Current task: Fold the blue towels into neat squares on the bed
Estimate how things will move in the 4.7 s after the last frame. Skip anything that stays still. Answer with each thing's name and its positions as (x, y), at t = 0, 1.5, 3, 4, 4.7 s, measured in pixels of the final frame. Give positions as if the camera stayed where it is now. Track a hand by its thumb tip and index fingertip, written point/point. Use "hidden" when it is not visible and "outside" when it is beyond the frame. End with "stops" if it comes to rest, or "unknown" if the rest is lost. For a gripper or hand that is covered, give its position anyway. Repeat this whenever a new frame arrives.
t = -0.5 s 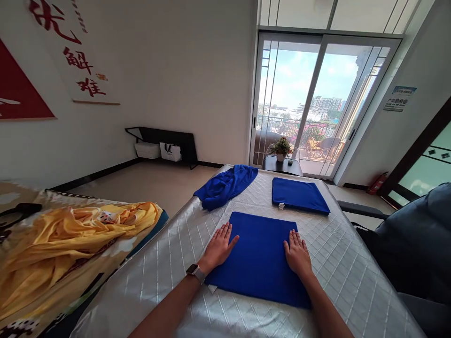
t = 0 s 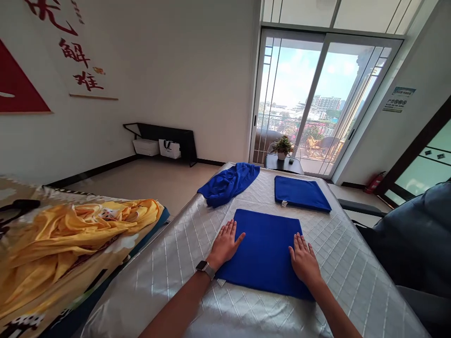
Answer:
left hand: (244, 235)/(236, 222) (226, 270)/(220, 248) (255, 242)/(245, 226) (249, 223)/(239, 213) (247, 222)/(239, 212)
right hand: (291, 249)/(295, 236) (294, 275)/(296, 258) unknown

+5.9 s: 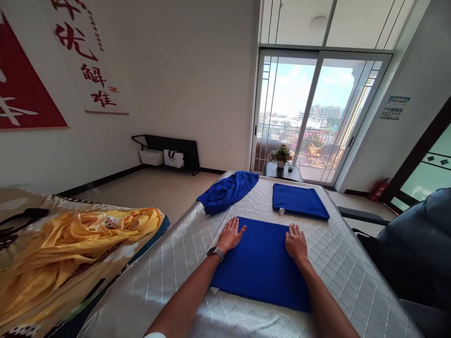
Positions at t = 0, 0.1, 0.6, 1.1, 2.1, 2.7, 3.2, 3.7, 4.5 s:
blue towel: (262, 261) (262, 261) (262, 261) (261, 256) (300, 274) (307, 168) (297, 195) (299, 197) (298, 199)
left hand: (245, 227)/(239, 218) (243, 229)/(238, 219) (219, 293)/(220, 285) (227, 292)/(223, 278) (236, 225)/(242, 222) (277, 158)/(276, 157) (277, 202)/(277, 202) (277, 206)/(280, 205) (286, 213)/(285, 204)
right hand: (288, 234)/(290, 226) (290, 241)/(288, 232) (307, 312)/(299, 312) (307, 298)/(300, 293) (396, 278)/(382, 255) (343, 164)/(342, 164) (325, 211)/(323, 210) (325, 214)/(323, 212) (314, 217)/(314, 208)

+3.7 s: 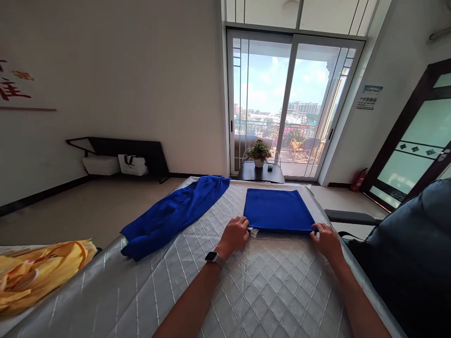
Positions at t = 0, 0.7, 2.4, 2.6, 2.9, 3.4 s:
blue towel: hidden hidden hidden (184, 325) outside outside
left hand: (247, 230)/(252, 226) (260, 238)/(259, 223) unknown
right hand: (313, 231)/(310, 227) (299, 236)/(298, 223) (308, 239)/(307, 234) (300, 266)/(295, 263) outside outside

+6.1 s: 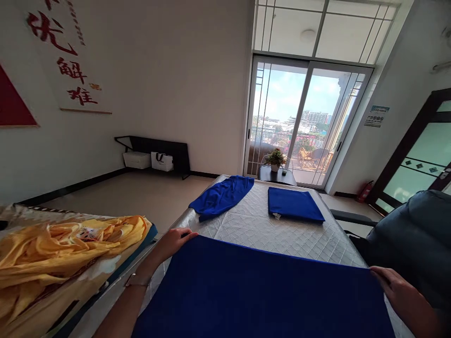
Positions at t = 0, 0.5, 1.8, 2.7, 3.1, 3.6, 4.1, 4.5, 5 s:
blue towel: (264, 293) (266, 277) stops
left hand: (198, 232)/(195, 240) (208, 225)/(206, 230) (228, 239)/(230, 229) (216, 235)/(216, 224) stops
right hand: (375, 277)/(369, 272) (334, 248)/(330, 248) (252, 245)/(254, 235) (325, 250)/(328, 244) (252, 243)/(256, 232) (312, 252)/(318, 242) (326, 253)/(332, 244) (270, 248)/(276, 236) (283, 250)/(288, 239)

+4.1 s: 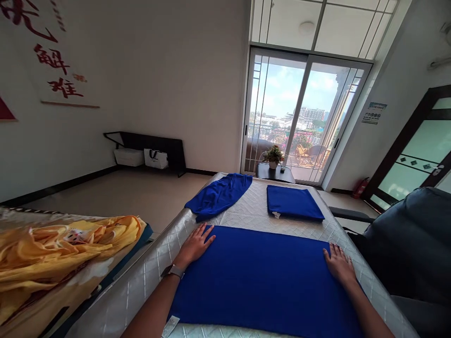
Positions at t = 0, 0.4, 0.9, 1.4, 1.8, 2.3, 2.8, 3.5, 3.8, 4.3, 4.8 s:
left hand: (214, 237)/(213, 225) (214, 237)/(213, 226) (214, 237)/(213, 226) (214, 236)/(213, 225) (210, 253)/(210, 239) (203, 285)/(205, 261) (202, 285)/(204, 261) (196, 286)/(199, 262) (195, 286)/(199, 263) (195, 286)/(199, 262) (261, 291)/(263, 274)
right hand: (327, 252)/(332, 243) (271, 248)/(276, 236) (284, 250)/(289, 238) (329, 255)/(336, 246) (335, 257)/(333, 243) (221, 274)/(232, 252) (298, 286)/(304, 267) (311, 284)/(311, 265) (267, 270)/(269, 251) (330, 251)/(333, 242) (337, 243)/(332, 242)

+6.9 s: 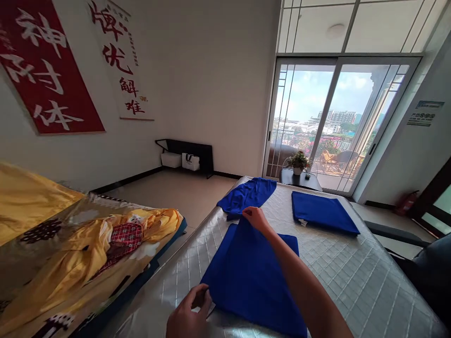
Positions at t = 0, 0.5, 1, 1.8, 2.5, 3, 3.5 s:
blue towel: (252, 277) (250, 272) (250, 269) (300, 264) (350, 261) (358, 278) (296, 275)
left hand: (208, 291)/(209, 289) (198, 294)/(198, 289) (196, 291)/(201, 287) (261, 229)/(254, 216) (319, 248)/(310, 241) (324, 285)/(330, 288) (250, 292)/(251, 296)
right hand: (244, 214)/(241, 213) (232, 226)/(230, 225) (244, 214)/(243, 214) (380, 234)/(371, 224) (426, 227)/(420, 223) (328, 201)/(324, 198) unknown

